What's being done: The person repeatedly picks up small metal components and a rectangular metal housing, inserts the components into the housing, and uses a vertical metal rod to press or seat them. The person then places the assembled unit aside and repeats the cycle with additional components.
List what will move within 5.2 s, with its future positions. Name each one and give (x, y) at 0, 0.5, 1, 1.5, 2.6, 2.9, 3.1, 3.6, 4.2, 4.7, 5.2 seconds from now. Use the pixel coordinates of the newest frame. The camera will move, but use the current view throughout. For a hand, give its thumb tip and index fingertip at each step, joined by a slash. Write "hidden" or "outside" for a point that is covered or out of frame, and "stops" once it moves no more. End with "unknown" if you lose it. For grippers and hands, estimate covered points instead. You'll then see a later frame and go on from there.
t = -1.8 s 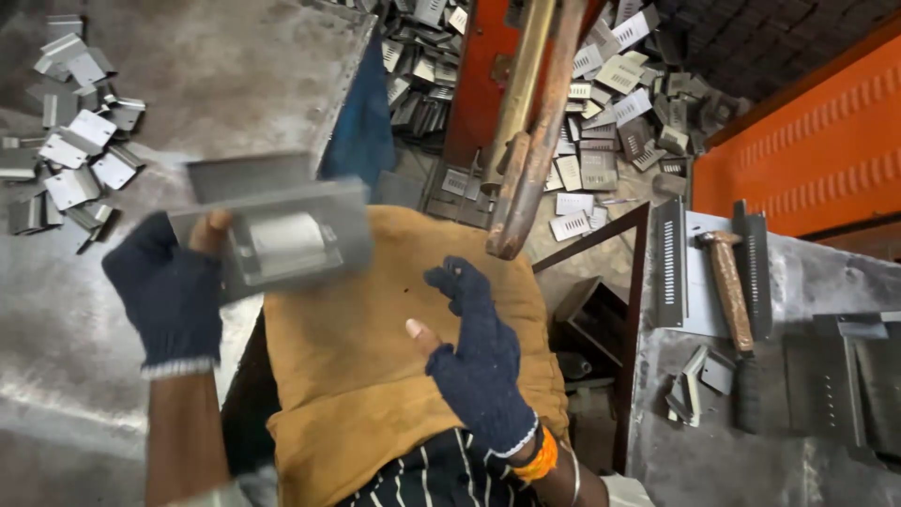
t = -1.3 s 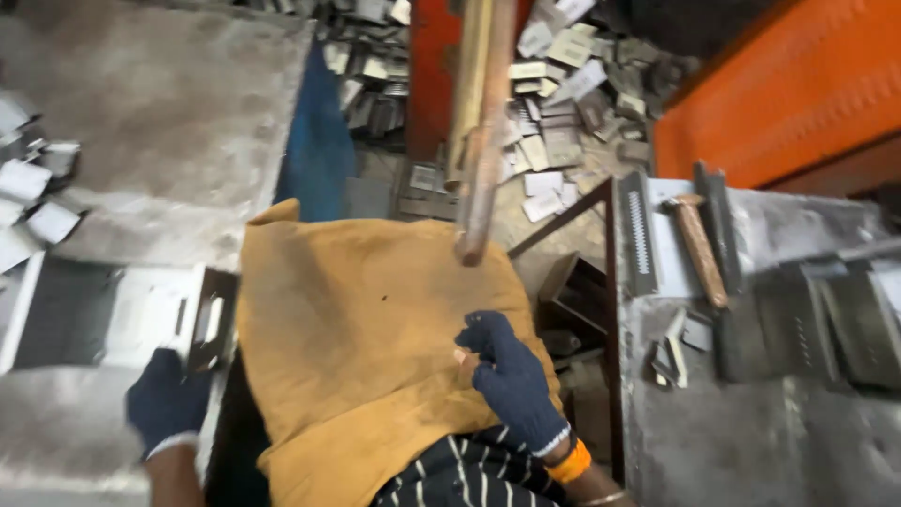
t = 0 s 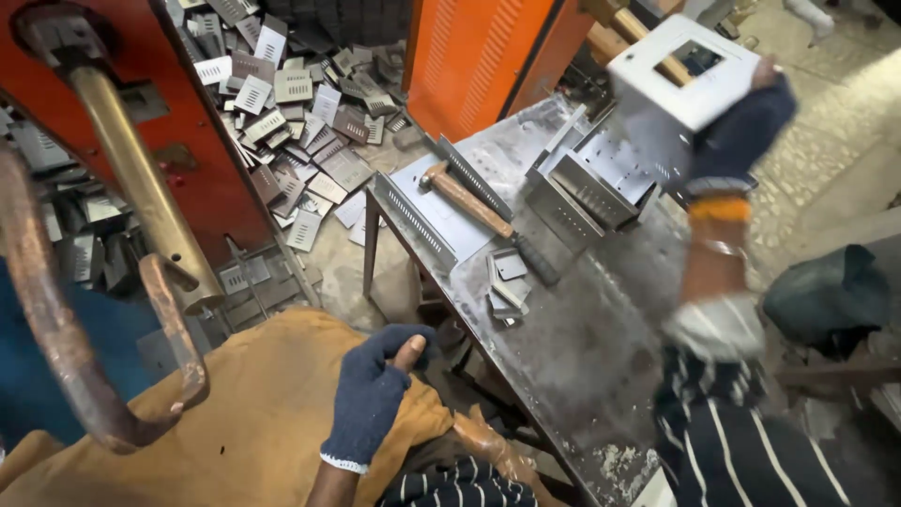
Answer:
U-shaped metal housing with window: (679, 99) (377, 355) (202, 356) (204, 344) (210, 346) (229, 342) (234, 346) (228, 398) (240, 393) stops
small bent metal bracket: (504, 286) (504, 286) (504, 286) hidden (475, 255) (376, 305) (362, 301) (240, 388) (239, 386) (225, 396) (234, 386)
left hand: (421, 340)/(426, 336) (281, 456)/(290, 383) (64, 342)/(68, 331) (227, 258)/(234, 263) (214, 326)/(159, 309) (123, 307)/(131, 320) (102, 313)/(121, 320) (111, 321)/(134, 336) (134, 322)/(129, 298) (161, 323)/(160, 310) (140, 336)/(144, 326)
right hand: (754, 70)/(731, 83) (445, 270)/(426, 290) (286, 339)/(261, 345) (431, 293)/(435, 292) (496, 252)/(487, 262) (395, 290)/(387, 268) (352, 325)/(336, 308) (253, 379)/(232, 357) (209, 418)/(197, 391) (184, 432)/(184, 382) (200, 425)/(202, 403)

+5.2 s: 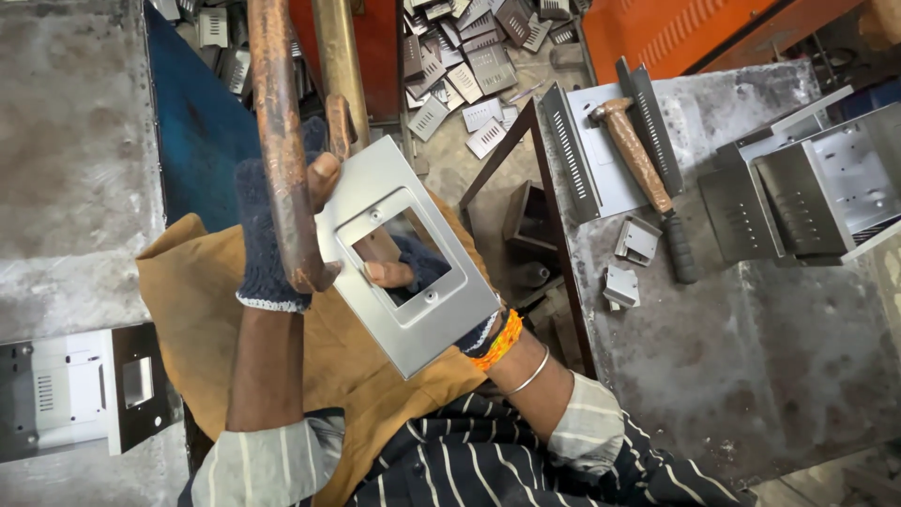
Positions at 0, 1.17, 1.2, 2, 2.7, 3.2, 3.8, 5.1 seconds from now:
U-shaped metal housing with window: (401, 256) (405, 256) (405, 256) (417, 253) (362, 195) (369, 196) (388, 214) (117, 392)
left hand: (334, 175)/(338, 167) (328, 172)/(332, 184) (325, 174)/(325, 182) (333, 173)/(334, 192) (243, 135)/(254, 181) (252, 141)/(264, 188) (270, 169)/(287, 215) (13, 447)/(87, 467)
right hand: (372, 271)/(365, 254) (371, 273)/(371, 263) (371, 272)/(369, 260) (396, 257)/(374, 247) (420, 220)/(418, 196) (423, 209)/(421, 190) (449, 224)/(441, 198) (218, 448)/(195, 360)

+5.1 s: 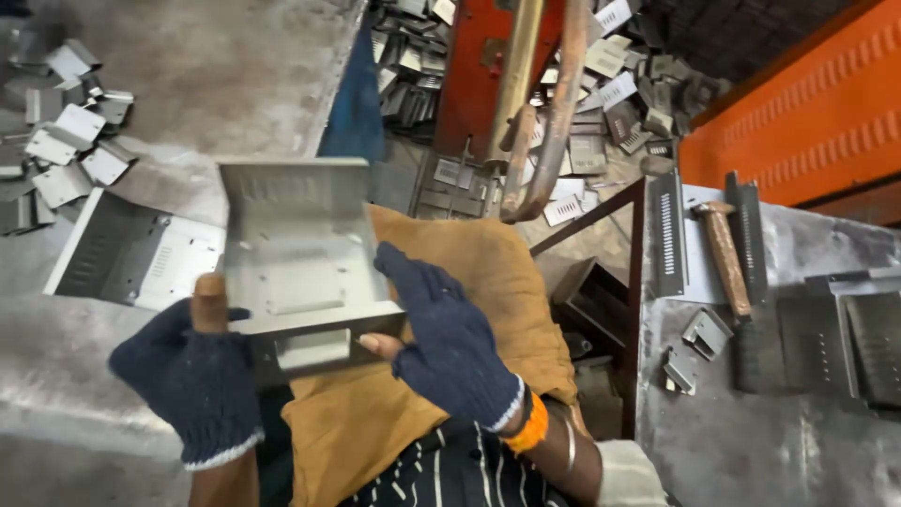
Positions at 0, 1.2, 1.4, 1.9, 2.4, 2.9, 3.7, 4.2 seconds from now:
U-shaped metal housing with window: (303, 268) (245, 251) stops
U-shaped metal housing with window: (866, 345) (866, 345) (866, 345) outside outside (717, 332) (674, 174) (692, 183)
small bent metal bracket: (707, 332) (707, 332) (707, 332) (707, 332) (707, 332) (707, 332) (707, 332) (717, 309)
left hand: (226, 275)/(246, 320) (398, 240)/(400, 243) (563, 289)/(562, 295) (680, 328)/(673, 335) (644, 288)/(654, 301) (460, 274)/(502, 285) (499, 136)/(490, 130) (555, 150)/(547, 147)
right hand: (371, 340)/(389, 261) (530, 268)/(521, 271) (632, 274)/(623, 277) (882, 341)/outside outside (774, 334)/(686, 318) (600, 291)/(575, 306) (710, 308)/(745, 306)

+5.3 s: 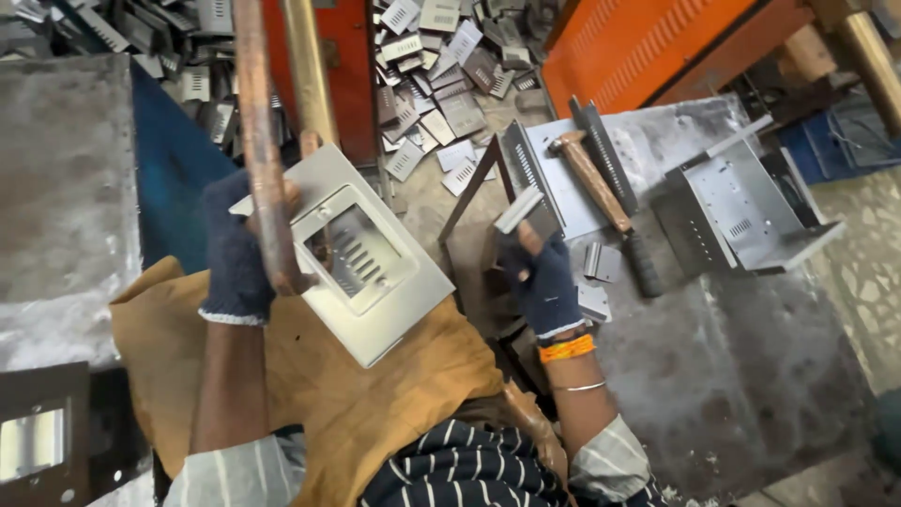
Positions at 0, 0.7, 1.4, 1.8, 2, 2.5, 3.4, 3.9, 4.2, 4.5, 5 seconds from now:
U-shaped metal housing with window: (349, 253) (349, 269) (352, 273) (356, 274) (356, 275) (358, 275) (359, 272) (368, 264) (336, 252) (292, 222) (278, 231)
small bent metal bracket: (520, 210) (356, 272) (342, 274) (345, 276) (346, 277) (349, 276) (354, 274) (360, 267) (358, 264) hidden hidden
left hand: (293, 192)/(279, 200) (278, 191)/(286, 209) (249, 169)/(314, 171) (277, 179)/(317, 184) (285, 183)/(314, 188) (301, 188)/(304, 196) (290, 197)/(294, 223) (289, 208)/(279, 206) (259, 190)/(266, 220) (194, 180)/(216, 222) (195, 182)/(217, 225)
right hand: (525, 229)/(519, 227) (382, 275)/(369, 246) (337, 299)/(320, 281) (337, 298)/(320, 280) (337, 299)/(326, 282) (340, 300)/(327, 284) (350, 299)/(343, 287) (373, 303)/(361, 274) (467, 245)/(413, 244) (375, 248)/(380, 221) (372, 251)/(375, 219)

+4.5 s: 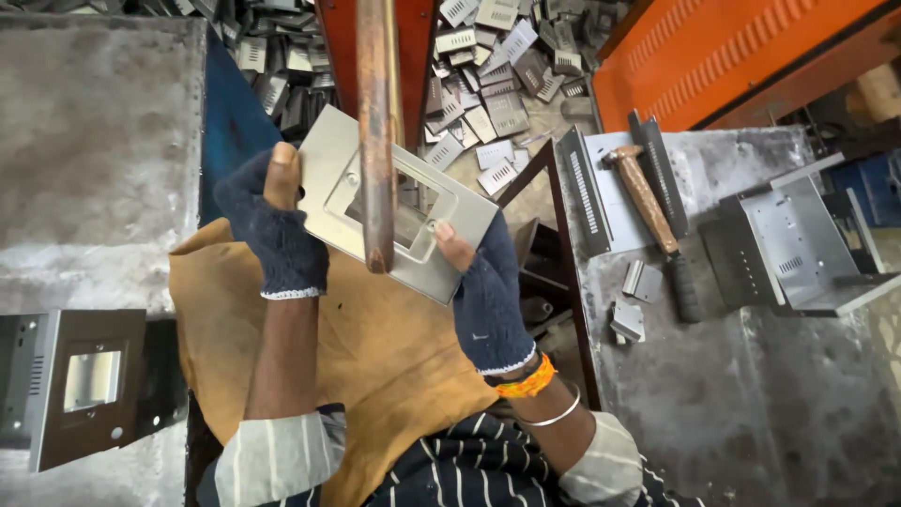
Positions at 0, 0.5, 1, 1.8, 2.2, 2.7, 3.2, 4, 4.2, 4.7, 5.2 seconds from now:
U-shaped metal housing with window: (397, 204) (387, 212) (420, 230) (414, 374) (114, 342) outside (33, 381) stops
U-shaped metal housing with window: (805, 239) (805, 239) (805, 239) (805, 239) (805, 239) (805, 239) (805, 239) (809, 253) (795, 255) (809, 264) (747, 246)
U-shaped metal housing with window: hidden hidden hidden hidden hidden hidden hidden (748, 262) (739, 263) (751, 265) (767, 267)
left hand: (284, 148)/(294, 192) (284, 150)/(294, 194) (322, 175)/(330, 209) (315, 304)/(354, 305) outside outside (351, 299)/(354, 297) (583, 300)/(581, 302) (576, 296)/(575, 297) (571, 295)/(570, 294) (572, 300)/(569, 277)
right hand: (449, 238)/(453, 211) (444, 240)/(448, 209) (472, 249)/(473, 215) (490, 375)/(500, 346) (310, 439)/(306, 381) (353, 388)/(351, 366) (425, 318)/(427, 307) (734, 270)/(754, 272) (734, 270)/(746, 279) (763, 200)/(762, 214) (844, 243)/(850, 232)

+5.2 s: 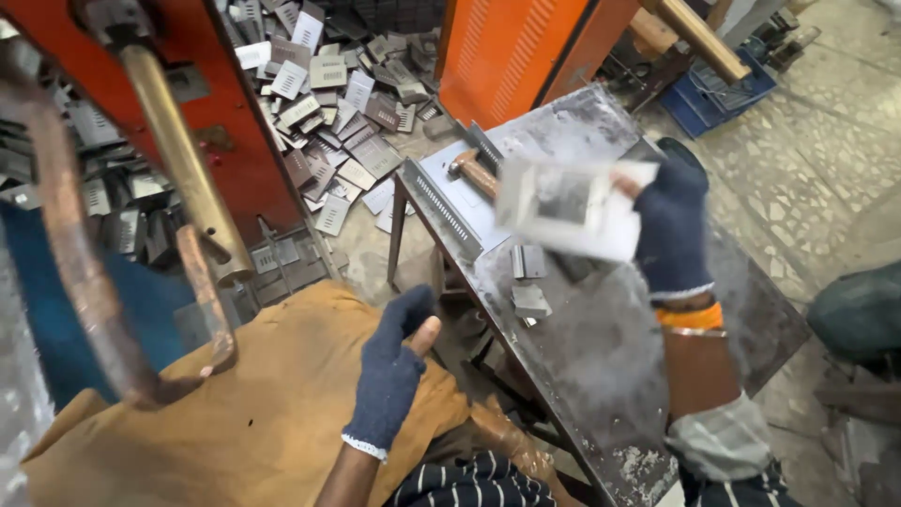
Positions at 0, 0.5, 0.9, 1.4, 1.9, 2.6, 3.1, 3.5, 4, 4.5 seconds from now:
U-shaped metal housing with window: (570, 207) (196, 451) outside outside (174, 325) (139, 343) (69, 417) (50, 411) stops
small bent metal bracket: (528, 262) (528, 262) (528, 262) (528, 262) (529, 252) (511, 250) (260, 354) stops
left hand: (430, 323)/(425, 299) (254, 440)/(264, 416) (112, 309)/(145, 308) (87, 291)/(121, 301) (254, 235)/(270, 253) (139, 266)/(162, 294) (80, 295)/(110, 328) (151, 307)/(142, 300) (143, 297)/(150, 313) (144, 303)/(148, 314)
right hand: (626, 179)/(628, 167) (328, 307)/(325, 313) (321, 310)/(306, 316) (307, 316)/(292, 304) (507, 265)/(519, 259) (492, 252)/(491, 253) (259, 367)/(243, 330) (223, 379)/(217, 350) (220, 392)/(207, 364) (215, 394)/(206, 370)

